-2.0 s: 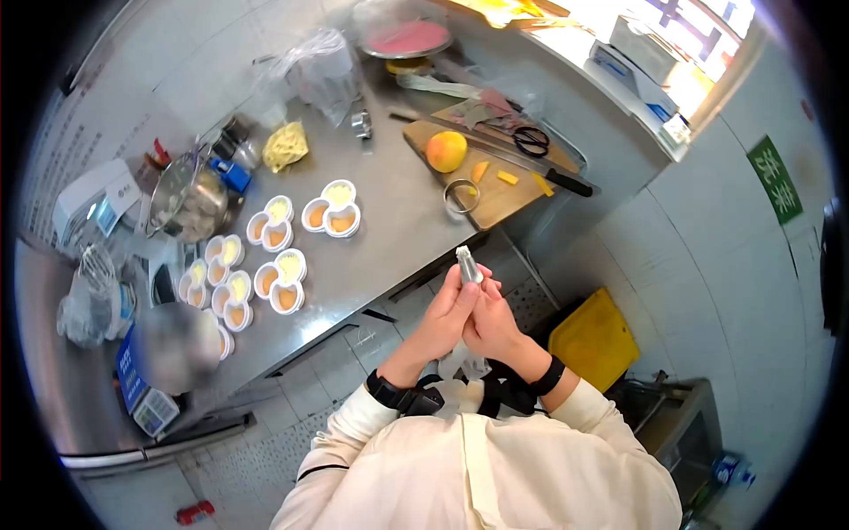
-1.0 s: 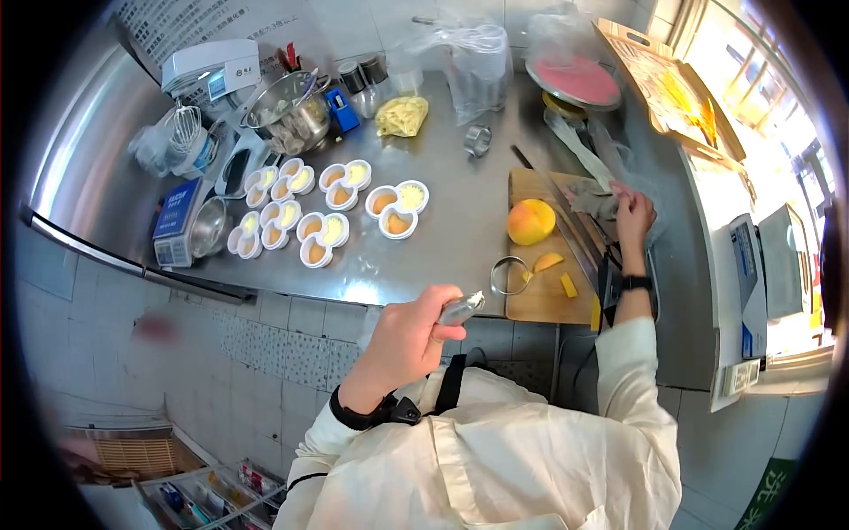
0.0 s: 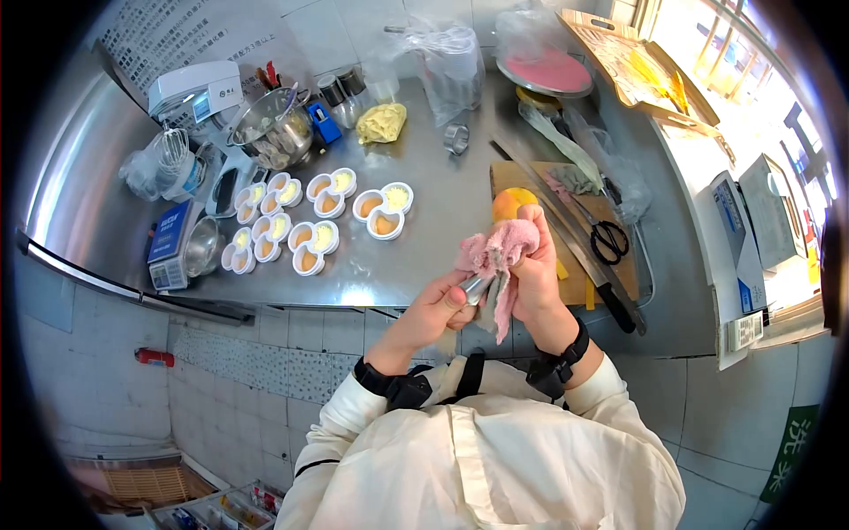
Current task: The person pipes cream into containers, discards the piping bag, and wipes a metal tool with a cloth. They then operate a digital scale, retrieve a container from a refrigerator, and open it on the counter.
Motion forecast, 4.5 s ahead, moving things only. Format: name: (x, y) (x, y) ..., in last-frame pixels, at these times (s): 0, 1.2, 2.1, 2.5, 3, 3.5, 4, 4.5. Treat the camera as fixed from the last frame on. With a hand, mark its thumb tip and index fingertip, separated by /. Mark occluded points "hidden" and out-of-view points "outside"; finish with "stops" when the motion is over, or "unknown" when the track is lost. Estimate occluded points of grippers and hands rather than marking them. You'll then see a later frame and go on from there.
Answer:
piping bag with metal nozzle: (454, 326) (453, 246) stops
pink cloth: (501, 254) (588, 216) (588, 216) hidden hidden hidden hidden hidden
small steel bowl: (203, 248) (203, 248) (203, 248) (203, 248) (191, 247) (153, 237) stops
small pink spatula: hidden hidden (209, 248) (209, 248) (198, 250) (159, 235) (164, 230) (164, 230)
left hand: (452, 284)/(485, 292) (355, 287)/(363, 278) (187, 303)/(194, 300) (189, 276)/(192, 276) (175, 270)/(177, 269) (143, 259)/(144, 257) (164, 281)/(167, 283) (178, 286)/(175, 273)
right hand: (502, 247)/(521, 225) (548, 249)/(550, 235) (249, 278)/(243, 283) (237, 237)/(231, 239) (210, 242)/(206, 246) (201, 261)/(199, 265) (190, 248)/(188, 251) (194, 236)/(191, 238)

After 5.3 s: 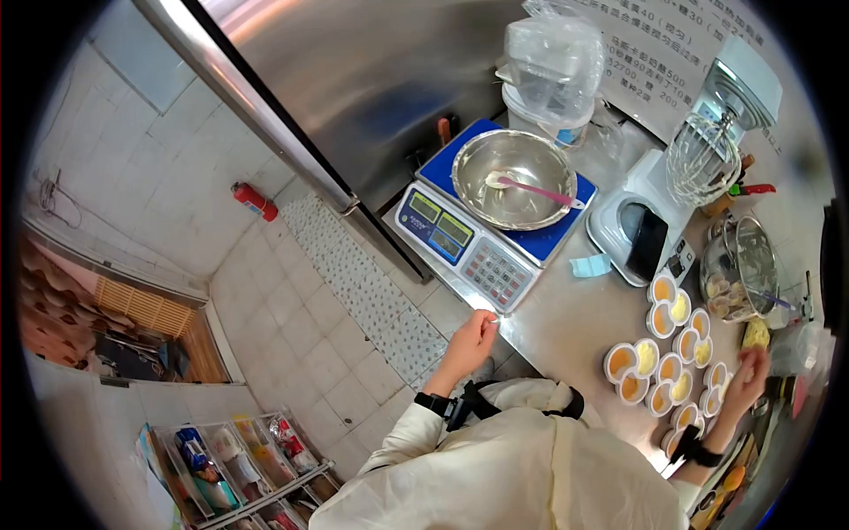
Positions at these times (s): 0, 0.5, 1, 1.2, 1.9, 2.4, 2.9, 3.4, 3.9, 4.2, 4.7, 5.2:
purple-handled spatula: (773, 301) (773, 301) (753, 276) (770, 271) (750, 276) (759, 268) (781, 298) (724, 174) (579, 186) (731, 253) (775, 291) (750, 266)
left hand: (494, 323)/(493, 314) (528, 325)/(537, 323) (581, 311)/(585, 311) (659, 292)/(665, 276) (730, 296)/(728, 261) (722, 299)/(723, 271) (627, 326)/(627, 318) (550, 350)/(559, 334) (443, 351)/(452, 338) (510, 336)/(517, 325) (582, 311)/(587, 305) (610, 298)/(599, 281)
right hand: (753, 351)/(757, 342) (798, 281)/(809, 260) (766, 287)/(767, 276) (784, 278)/(786, 273) (757, 279)/(764, 284) (771, 278)/(774, 288) (790, 321)/(789, 330) (746, 222)/(750, 224) (622, 220)/(630, 221) (747, 303)/(750, 302) (788, 310)/(791, 311) (761, 277)/(763, 274)

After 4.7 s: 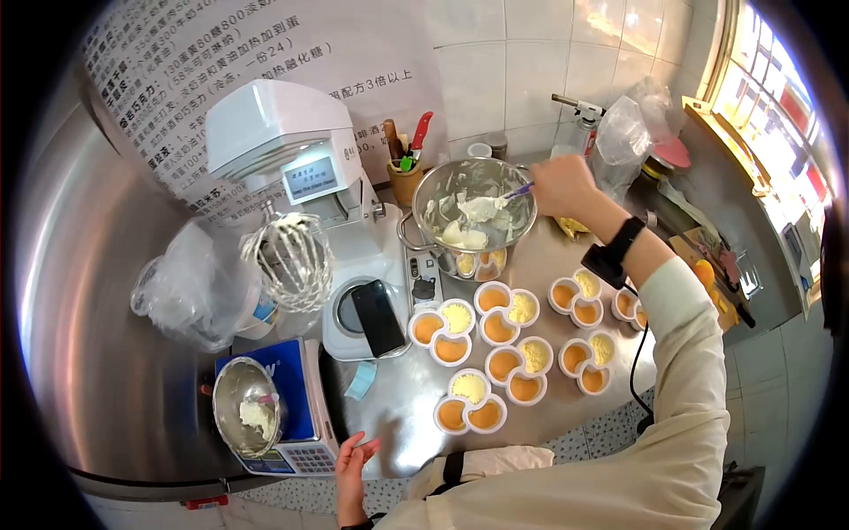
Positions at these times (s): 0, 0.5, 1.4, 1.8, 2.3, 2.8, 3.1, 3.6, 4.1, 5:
purple-handled spatula: (505, 199) (471, 206) (486, 229) (485, 214) (372, 271) (256, 420) (272, 403) (316, 411) (416, 345) (478, 218)
left hand: (358, 445)/(362, 431) (357, 424)/(351, 410) (476, 280)/(442, 247) (474, 291)/(448, 260) (368, 458)/(375, 436) (343, 524)/(343, 506) (347, 510)/(344, 493) (355, 470)/(367, 456) (363, 466)/(371, 453) (362, 467)/(367, 458)
right hand: (541, 186)/(547, 180) (494, 193)/(493, 188) (508, 218)/(520, 213) (520, 216)/(533, 219) (437, 309)/(419, 295) (297, 418)/(278, 414) (310, 411)/(299, 400) (361, 418)/(351, 408) (489, 364)/(471, 350) (495, 212)/(499, 207)

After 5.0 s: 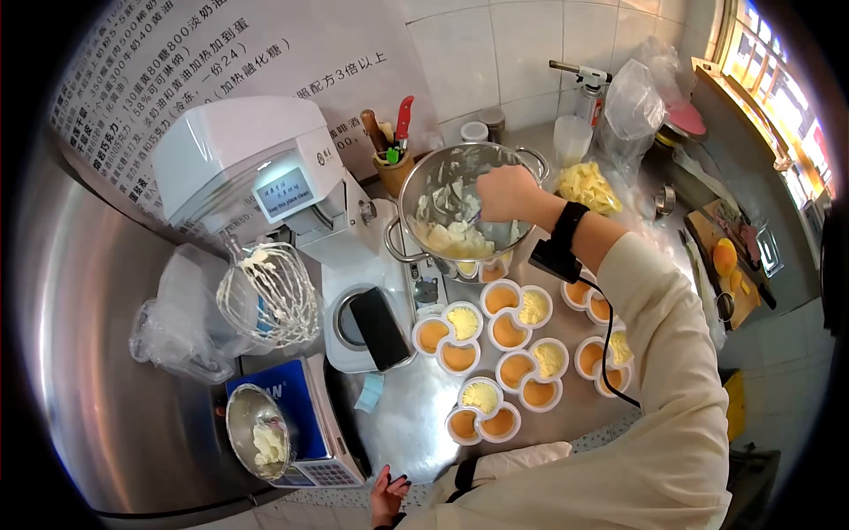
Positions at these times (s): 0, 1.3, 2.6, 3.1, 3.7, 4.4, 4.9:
purple-handled spatula: (475, 216) (263, 450) (501, 159) (490, 202) (507, 220) (323, 393) (265, 445)
left hand: (380, 475)/(385, 464) (383, 483)/(390, 469) (382, 481)/(390, 476) (383, 482)/(391, 479) (380, 481)/(392, 475) (382, 500)/(389, 486) outside
right hand: (494, 207)/(498, 200) (296, 452)/(282, 448) (538, 141)/(547, 135) (512, 184)/(520, 175) (541, 190)/(556, 194) (372, 417)/(353, 402) (301, 454)/(285, 448)

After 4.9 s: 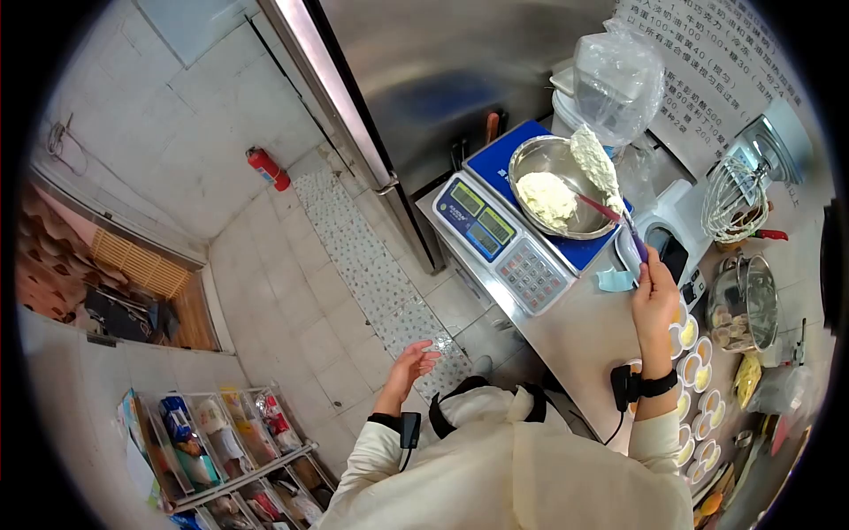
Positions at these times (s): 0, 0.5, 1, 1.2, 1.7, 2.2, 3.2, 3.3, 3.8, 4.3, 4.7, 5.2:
purple-handled spatula: (624, 216) (644, 281) (616, 205) (600, 204) (589, 216) (622, 217) (591, 215) (594, 209) (596, 211) (610, 204) (625, 215) (676, 298)
left hand: (421, 347)/(432, 340) (461, 326)/(472, 321) (488, 232)/(486, 208) (528, 213)/(517, 189) (524, 218)/(514, 193) (461, 300)/(470, 291) (475, 309)/(482, 298) (473, 308)/(480, 298) (477, 310)/(484, 300) (469, 313)/(477, 303) (478, 314)/(486, 305) (478, 319)/(484, 310)
right hand: (647, 264)/(647, 245) (664, 324)/(666, 309) (648, 239)/(648, 235) (632, 230)/(629, 230) (628, 243)/(612, 248) (650, 258)/(630, 257) (619, 241)/(613, 250) (625, 241)/(616, 249) (624, 243)/(624, 229) (640, 241)/(638, 232) (653, 254)/(654, 244) (697, 339)/(693, 326)

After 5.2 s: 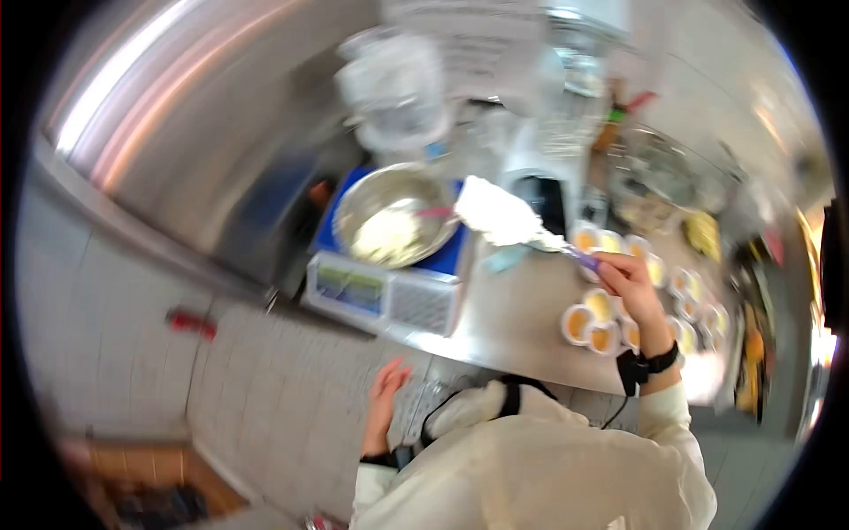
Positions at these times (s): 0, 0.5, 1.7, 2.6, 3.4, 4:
pink cloth: hidden (791, 361) (770, 350) (769, 361) stops
purple-handled spatula: (554, 242) (690, 191) hidden hidden hidden hidden
steel refrigerator door: hidden hidden hidden hidden (600, 386) (535, 446)
left hand: (397, 371)/(400, 358) (454, 352)/(459, 344) (579, 404)/(570, 396) (566, 417)/(557, 411) (604, 377)/(615, 375) (533, 481)/(545, 475)
right hand: (603, 262)/(592, 254) (704, 204)/(704, 205) (773, 352)/(772, 353) (745, 435)/(749, 430) outside/(650, 528) (672, 480)/(668, 476)

